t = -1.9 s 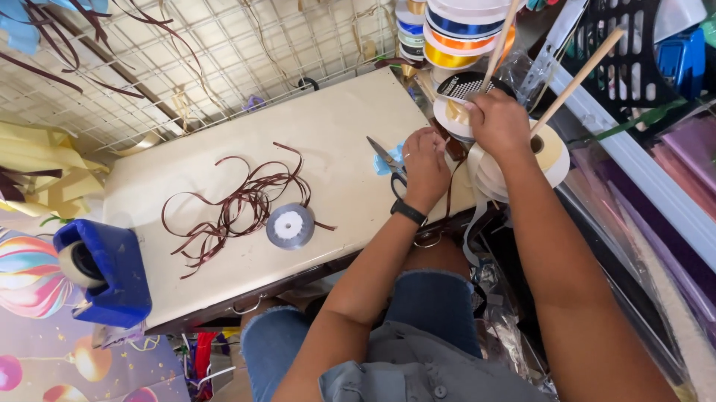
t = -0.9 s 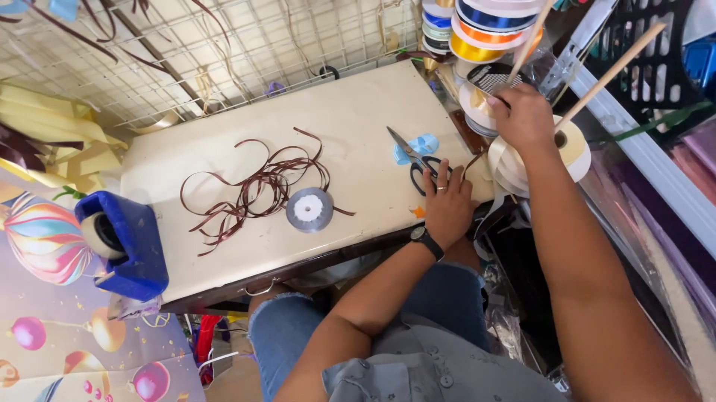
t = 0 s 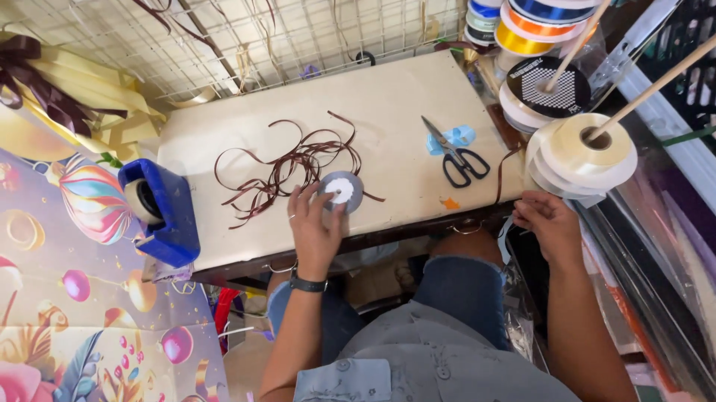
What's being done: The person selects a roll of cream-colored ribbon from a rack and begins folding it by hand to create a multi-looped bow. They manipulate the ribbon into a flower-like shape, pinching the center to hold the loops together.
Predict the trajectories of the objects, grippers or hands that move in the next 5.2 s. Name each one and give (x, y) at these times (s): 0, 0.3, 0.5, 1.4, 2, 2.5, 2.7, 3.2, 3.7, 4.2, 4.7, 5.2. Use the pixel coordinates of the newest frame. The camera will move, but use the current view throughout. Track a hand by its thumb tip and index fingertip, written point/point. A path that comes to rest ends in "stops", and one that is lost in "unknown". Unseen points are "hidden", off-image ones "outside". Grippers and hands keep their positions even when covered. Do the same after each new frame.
gray ribbon roll: (341, 192) (341, 191) (342, 191) (467, 154) (478, 133) stops
left hand: (340, 204)/(330, 193) (366, 208)/(354, 196) (364, 208)/(351, 196) (485, 169)/(468, 132) (429, 185)/(421, 164) (367, 196)/(357, 183) (368, 198)/(361, 188) stops
right hand: (521, 203)/(523, 193) (511, 200)/(520, 196) (515, 199)/(525, 196) (532, 223)/(533, 212) (514, 233)/(512, 223) (500, 222)/(500, 218) (479, 215)/(477, 212) (475, 217)/(464, 210) (467, 214)/(468, 227) (488, 155)/(493, 137) (483, 107)/(488, 96) (494, 99)/(517, 82)

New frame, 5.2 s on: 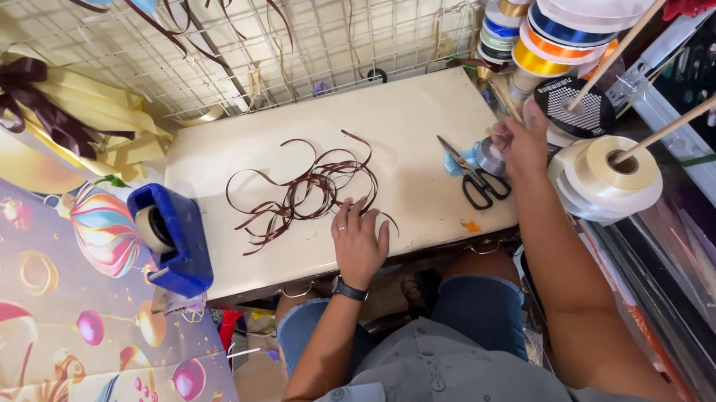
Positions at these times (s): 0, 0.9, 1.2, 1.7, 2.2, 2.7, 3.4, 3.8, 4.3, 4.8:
right hand: (512, 117)/(534, 100) (489, 100)/(524, 85) (495, 90)/(528, 85) (537, 108)/(538, 105) (563, 109)/(538, 114) (514, 107)/(506, 106) (518, 115)/(510, 87) (514, 132)/(526, 94) (519, 104)/(520, 93) (504, 114)/(505, 123)

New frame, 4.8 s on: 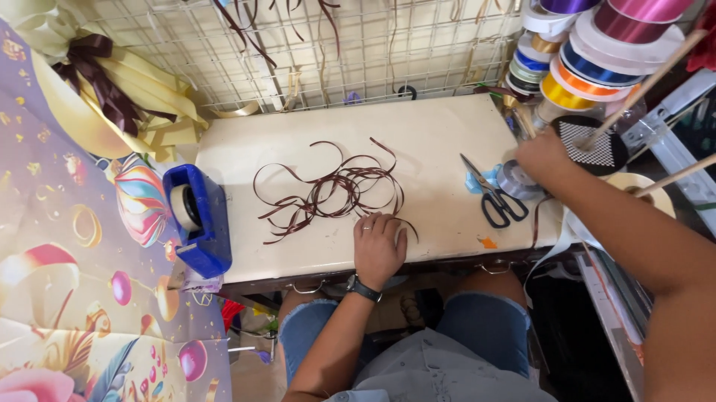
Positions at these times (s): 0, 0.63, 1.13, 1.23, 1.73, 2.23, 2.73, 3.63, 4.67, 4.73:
cream satin ribbon: (524, 125) (520, 174) (484, 210) (387, 264) (324, 303) (407, 280) (423, 300) (386, 307) (394, 309) (377, 308)
ribbon spool with black patterned top: (587, 146) (592, 146) (618, 148) (609, 147) (587, 149) stops
left hand: (404, 229)/(400, 224) (408, 233)/(400, 215) (385, 292)/(398, 283) (345, 299)/(356, 290) (114, 363)/(110, 358) (419, 326)/(423, 315) (418, 290)/(423, 284) (355, 272)/(368, 269) (381, 288)/(380, 288) (362, 282)/(363, 281)
right hand: (530, 151)/(530, 159) (467, 217)/(464, 219) (399, 296)/(379, 292) (408, 281)/(399, 263) (462, 263)/(454, 253) (435, 325)/(406, 285) (432, 307)/(435, 327) (407, 349)/(401, 363) (407, 332)/(393, 344) (405, 339)/(390, 345)

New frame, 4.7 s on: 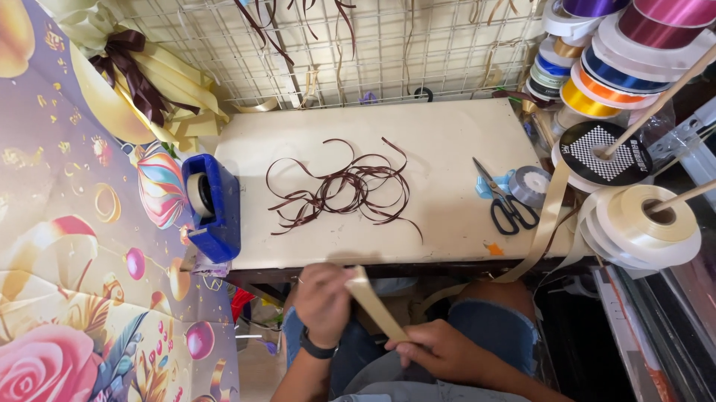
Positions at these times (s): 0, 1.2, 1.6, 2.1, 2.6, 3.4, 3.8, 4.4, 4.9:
cream satin ribbon: (376, 306) (440, 297) (427, 303) (425, 299) (433, 303) (433, 322) (416, 301) (430, 320) (408, 286)
left hand: (362, 279)/(362, 277) (438, 312)/(436, 311) (426, 301)/(424, 297) (420, 298)/(419, 298) (425, 303)/(425, 300) (430, 317)/(434, 308) (416, 297)/(419, 296) (425, 319)/(425, 323) (342, 272)/(349, 267)
right hand: (402, 339)/(388, 345) (459, 287)/(456, 262) (435, 305)/(429, 292) (436, 302)/(430, 292) (437, 303)/(434, 297) (436, 320)/(432, 314) (438, 312)/(434, 301) (438, 296)/(423, 287) (586, 317)/(541, 310)

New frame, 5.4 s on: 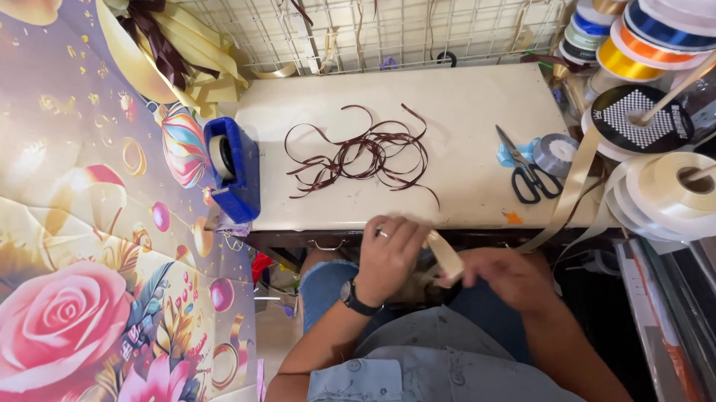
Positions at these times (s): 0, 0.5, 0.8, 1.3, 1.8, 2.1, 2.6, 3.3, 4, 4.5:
cream satin ribbon: (444, 257) (453, 263) (419, 246) (454, 246) (443, 248) (459, 256) (445, 268) (453, 274) (409, 243) (421, 231)
left hand: (427, 237)/(431, 233) (424, 238)/(425, 233) (409, 225)/(412, 220) (416, 236)/(419, 233) (443, 247)/(440, 241) (449, 251)/(448, 246) (450, 256)/(450, 250) (455, 266)/(457, 262) (412, 240)/(417, 238) (427, 238)/(426, 228)
right hand: (481, 256)/(454, 264) (486, 255)/(472, 224) (477, 261)/(456, 235) (495, 253)/(476, 244) (454, 257)/(455, 235) (469, 249)/(460, 236) (465, 256)/(458, 250) (460, 270)/(458, 254) (447, 234)/(435, 221) (429, 217)/(436, 190)

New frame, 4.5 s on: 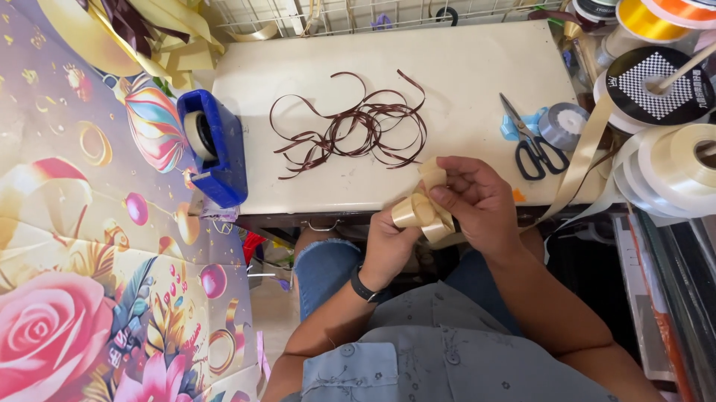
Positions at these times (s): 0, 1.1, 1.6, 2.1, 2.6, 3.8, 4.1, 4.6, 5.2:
cream satin ribbon: (425, 210) (430, 226) (389, 207) (396, 206) (409, 189) (418, 208) (430, 227) (435, 245) (341, 199)
left hand: (431, 217)/(430, 206) (438, 232)/(438, 219) (364, 203)/(366, 199) (381, 202)/(383, 194) (426, 205)/(426, 191) (427, 222)/(417, 212) (441, 240)/(434, 231) (440, 245)/(434, 234) (355, 208)/(361, 209)
right hand: (434, 196)/(442, 165) (439, 221)/(452, 214) (530, 251)/(518, 260) (449, 222)/(440, 236) (438, 187)/(439, 175) (438, 216)/(437, 211) (440, 230)/(442, 225) (440, 238)/(444, 229) (430, 254)/(415, 246)

